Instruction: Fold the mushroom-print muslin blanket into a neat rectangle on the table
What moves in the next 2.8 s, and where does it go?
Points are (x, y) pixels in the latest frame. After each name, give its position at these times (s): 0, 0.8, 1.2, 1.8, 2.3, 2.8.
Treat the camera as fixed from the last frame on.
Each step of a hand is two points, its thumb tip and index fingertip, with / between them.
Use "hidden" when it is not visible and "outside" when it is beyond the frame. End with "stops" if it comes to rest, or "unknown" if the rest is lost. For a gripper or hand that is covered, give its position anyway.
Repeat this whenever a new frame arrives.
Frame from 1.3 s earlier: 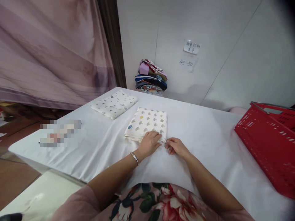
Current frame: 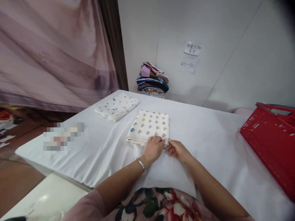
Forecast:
left hand: (164, 145)/(166, 144) (129, 140)/(131, 137) (127, 141)/(130, 137) (132, 139)/(136, 138) (132, 137)/(133, 140) (132, 140)/(133, 141)
right hand: (168, 140)/(167, 146) (163, 146)/(160, 143) (163, 146)/(161, 145) (149, 141)/(149, 143) (150, 140)/(151, 142) (149, 144)/(150, 146)

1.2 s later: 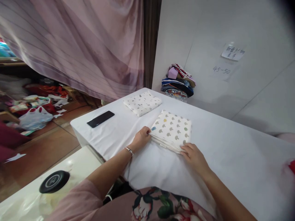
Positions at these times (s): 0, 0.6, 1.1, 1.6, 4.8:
mushroom-print muslin blanket: (172, 131) (172, 129) (172, 128) (172, 129) (165, 121)
left hand: (148, 135)/(151, 133) (153, 135)/(156, 135) (154, 133)/(153, 136) (153, 136)/(154, 138) (152, 133)/(151, 134)
right hand: (183, 151)/(180, 149) (169, 142)/(168, 143) (170, 141)/(170, 144) (168, 144)/(169, 146) unknown

